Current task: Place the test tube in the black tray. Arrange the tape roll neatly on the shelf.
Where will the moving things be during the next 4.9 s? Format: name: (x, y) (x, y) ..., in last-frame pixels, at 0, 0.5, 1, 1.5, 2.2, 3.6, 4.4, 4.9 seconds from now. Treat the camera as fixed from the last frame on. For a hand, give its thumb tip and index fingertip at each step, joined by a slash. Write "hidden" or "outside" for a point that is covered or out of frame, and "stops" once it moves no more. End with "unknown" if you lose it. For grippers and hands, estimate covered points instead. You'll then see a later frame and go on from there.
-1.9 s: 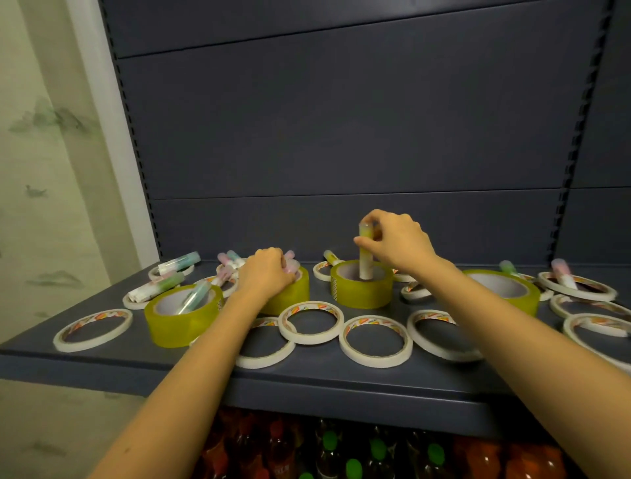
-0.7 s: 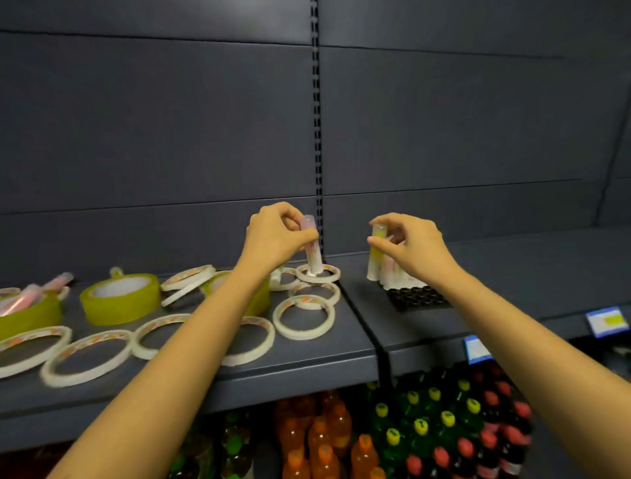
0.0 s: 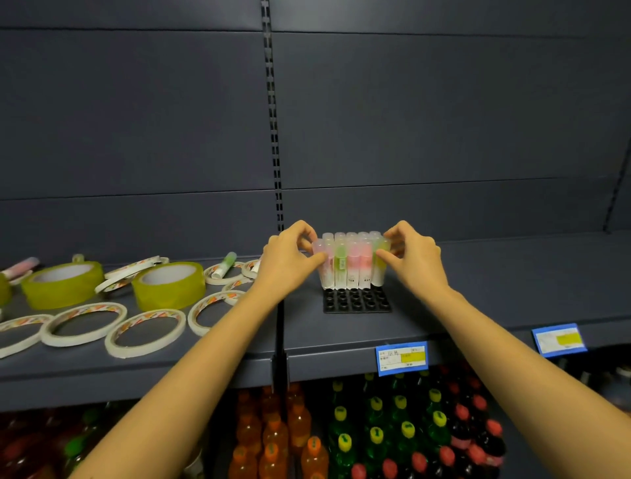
thin white tape roll: (133, 268) (133, 268) (133, 268) (133, 268) (133, 268) (88, 239) (419, 298) (565, 286)
thin white tape roll: (126, 279) (126, 279) (126, 279) (126, 279) (126, 279) (155, 255) (512, 317) outside
left hand: (327, 252)/(318, 243) (330, 256)/(322, 245) (331, 255)/(326, 243) (200, 251)/(203, 251) (81, 242)/(84, 247) (76, 227)/(71, 233) (391, 277)/(381, 285) (541, 272)/(534, 272)
right hand: (376, 251)/(386, 239) (370, 226)/(379, 236) (356, 217)/(355, 219) (246, 233)/(243, 230) (138, 241)/(155, 249) (155, 233)/(182, 230) (527, 289)/(542, 295) outside

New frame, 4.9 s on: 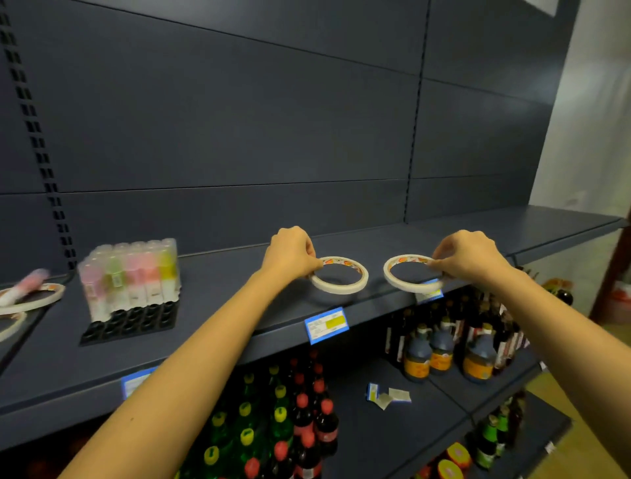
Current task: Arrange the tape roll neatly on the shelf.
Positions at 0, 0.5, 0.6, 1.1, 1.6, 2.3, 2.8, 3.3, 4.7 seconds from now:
thin white tape roll: (338, 275) (370, 266) (371, 266) (378, 268) stops
thin white tape roll: (413, 273) (425, 260) (424, 260) (412, 256) hidden hidden hidden hidden (413, 259)
thin white tape roll: outside outside outside outside outside outside outside outside (328, 299)
thin white tape roll: outside outside outside outside outside outside outside outside (432, 310)
left hand: (320, 264)/(315, 265) (357, 256)/(347, 258) (358, 256)/(347, 256) (351, 245)/(339, 249) (279, 257)/(265, 254) outside outside outside (301, 288)/(281, 314)
right hand: (424, 262)/(432, 265) (432, 249)/(437, 251) (430, 249)/(435, 251) (419, 245)/(424, 245) (335, 248)/(325, 236) outside outside outside (444, 291)/(462, 303)

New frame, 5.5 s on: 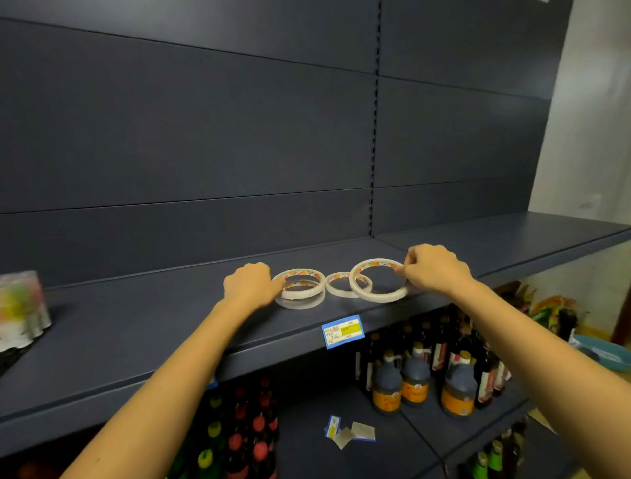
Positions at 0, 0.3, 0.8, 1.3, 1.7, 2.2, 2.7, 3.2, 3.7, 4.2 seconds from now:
thin white tape roll: (380, 279) (356, 271) (349, 281) stops
left hand: (281, 274)/(264, 290) (281, 280)/(267, 290) (249, 258)/(232, 264) (70, 356)/(40, 372) outside unknown
right hand: (393, 263)/(405, 271) (373, 259)/(380, 266) (323, 244)/(328, 243) (179, 324)/(168, 313) outside outside outside outside outside outside

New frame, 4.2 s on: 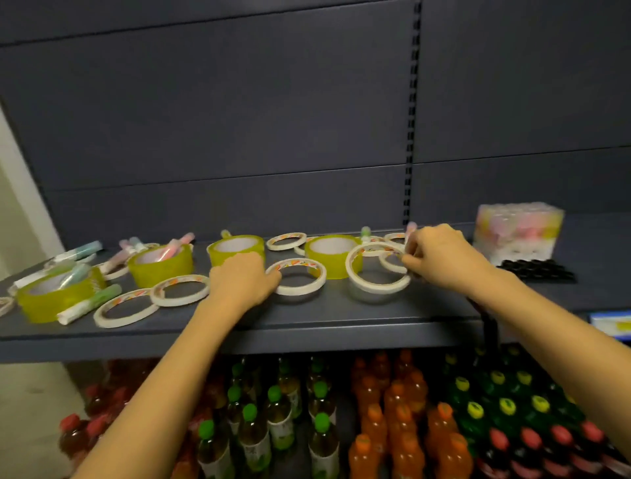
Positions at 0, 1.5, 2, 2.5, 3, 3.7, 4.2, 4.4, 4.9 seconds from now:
thin white tape roll: (296, 277) outside outside stops
thin white tape roll: (379, 267) outside outside outside stops
left hand: (278, 263)/(256, 277) outside outside outside outside (449, 396)/(418, 416) (224, 394)/(203, 415) (146, 349)/(128, 373) (100, 310)/(88, 333)
right hand: (398, 252)/(410, 263) outside outside outside outside (515, 317)/(484, 305) (316, 299)/(305, 298) (253, 272)/(257, 279) (191, 273)/(224, 282)

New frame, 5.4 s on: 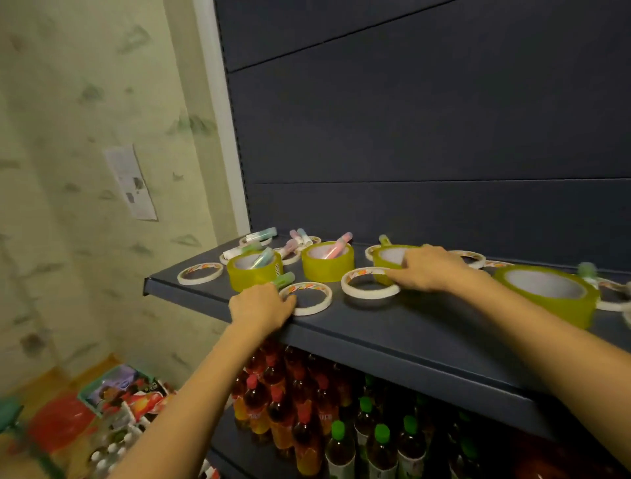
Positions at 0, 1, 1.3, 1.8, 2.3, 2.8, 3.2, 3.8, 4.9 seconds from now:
thin white tape roll: (306, 298) outside outside hidden hidden hidden hidden hidden hidden
thin white tape roll: (371, 282) outside hidden hidden hidden hidden hidden hidden hidden
left hand: (291, 287)/(271, 299) outside outside unknown

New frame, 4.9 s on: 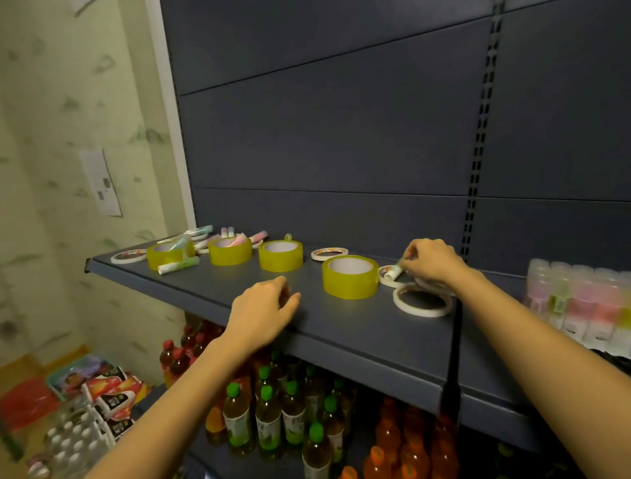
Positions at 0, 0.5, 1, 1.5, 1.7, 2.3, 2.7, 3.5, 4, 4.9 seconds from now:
green test tube: (396, 270) (403, 275) (407, 243) (525, 268) (565, 295) (553, 315) (555, 314) stops
wide yellow tape roll: (350, 277) (350, 277) (350, 277) (386, 262) (420, 269) (466, 286) (578, 309) outside outside hidden
left hand: (299, 287)/(284, 295) (312, 249)/(302, 265) (337, 268)/(329, 273) (369, 247)/(361, 260) (399, 250)/(391, 265) (428, 259)/(416, 279) (513, 276)/(498, 285) outside (529, 302)/(498, 297) (364, 272)/(352, 281)
right hand: (400, 261)/(403, 260) (390, 254)/(405, 248) (399, 214)/(406, 213) (519, 236)/(532, 226) (561, 263)/(572, 253) (551, 279)/(564, 276) outside outside outside (441, 258)/(461, 248)

